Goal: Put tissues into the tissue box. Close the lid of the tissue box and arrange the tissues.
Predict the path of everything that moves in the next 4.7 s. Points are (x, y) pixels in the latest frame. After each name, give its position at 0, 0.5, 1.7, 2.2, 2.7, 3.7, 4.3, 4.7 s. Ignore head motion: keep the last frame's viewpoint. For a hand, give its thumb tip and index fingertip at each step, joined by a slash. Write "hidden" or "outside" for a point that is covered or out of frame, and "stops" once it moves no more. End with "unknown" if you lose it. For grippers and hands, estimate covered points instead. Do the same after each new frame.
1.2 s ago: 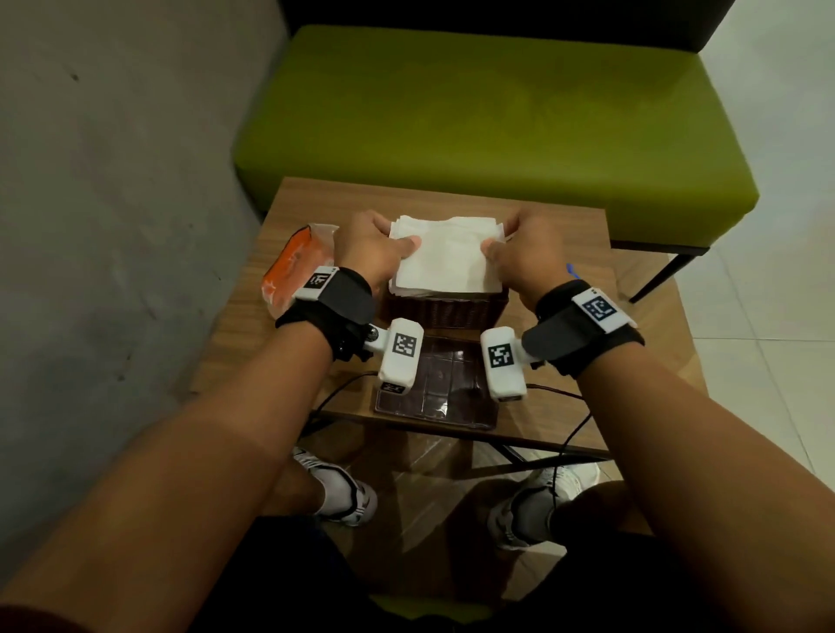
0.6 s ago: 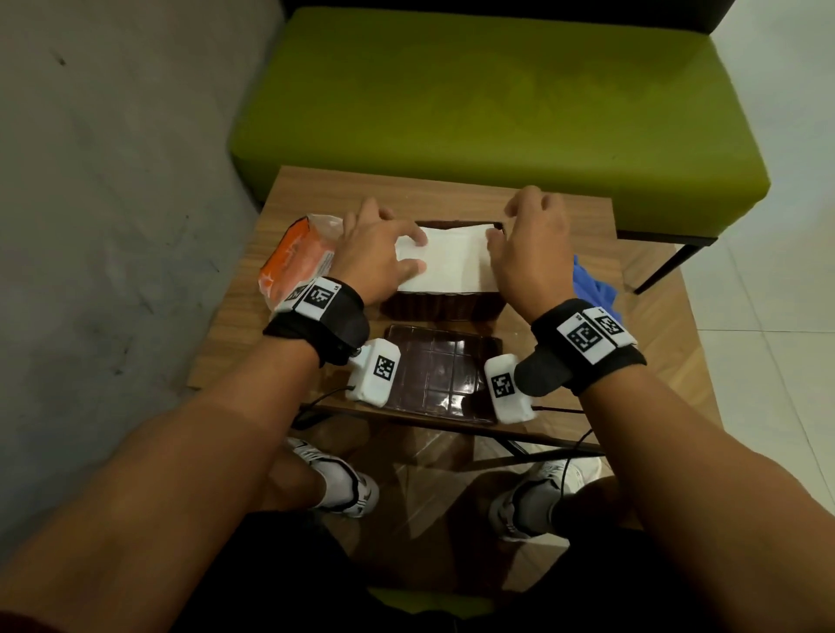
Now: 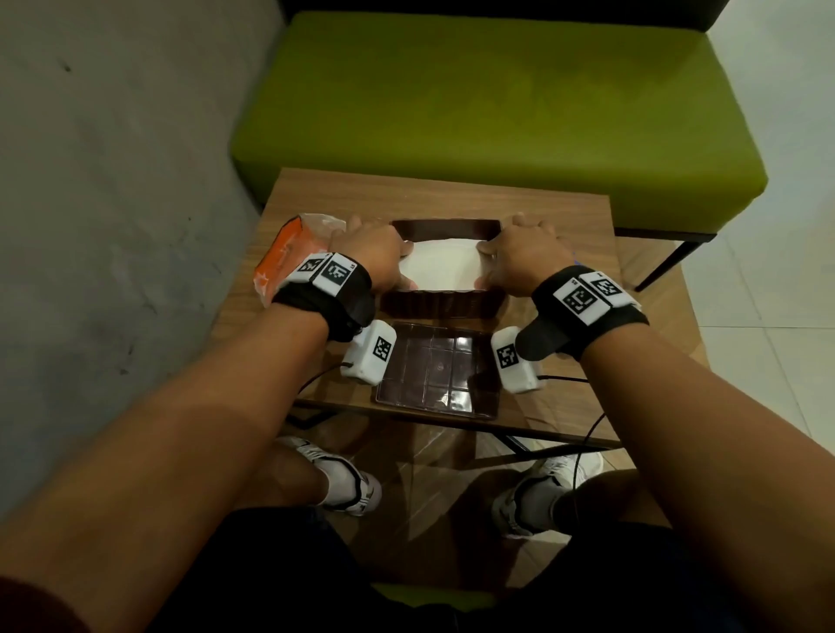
stack of white tissues: (444, 265) (443, 265) (445, 261) (445, 261) hidden hidden hidden (446, 204)
brown woven tissue box: (444, 275) (444, 275) (444, 275) (444, 275) (444, 275) (444, 275) (446, 189) (447, 240)
flat dark brown box lid: (438, 369) (438, 369) (438, 369) (439, 372) (456, 277) (443, 245) (447, 223) hidden
left hand: (416, 282)/(408, 242) (413, 285)/(400, 255) (378, 243)/(386, 246) (394, 346)/(383, 344) (389, 273)/(379, 264) (390, 239)/(381, 234) (392, 191)/(390, 216) (402, 278)/(385, 263)
right hand: (475, 283)/(486, 245) (476, 279)/(491, 262) (515, 242)/(511, 254) (493, 358)/(508, 370) (517, 262)/(539, 266) (488, 232)/(503, 244) (510, 200)/(500, 204) (495, 263)/(507, 262)

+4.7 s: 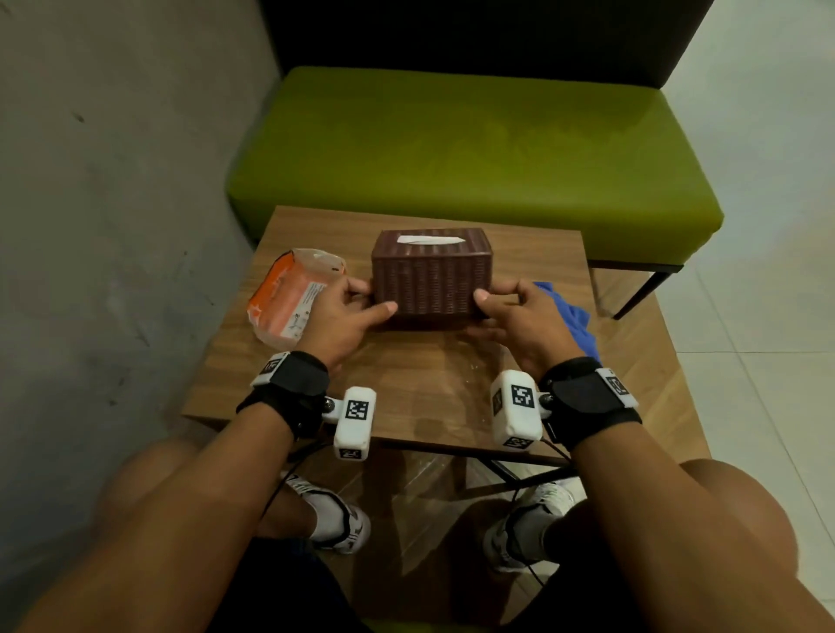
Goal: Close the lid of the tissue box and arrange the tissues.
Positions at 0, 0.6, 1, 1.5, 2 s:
stack of white tissues: (431, 240) (427, 285) (426, 283) (407, 283) (416, 277)
brown woven tissue box: (432, 273) (427, 302) stops
left hand: (390, 308)/(374, 294) (407, 342)/(375, 267) (421, 332)/(385, 244) stops
right hand: (477, 294)/(488, 293) (494, 337)/(485, 318) (487, 281)/(482, 276) (425, 281)/(415, 281) (428, 264)/(428, 266)

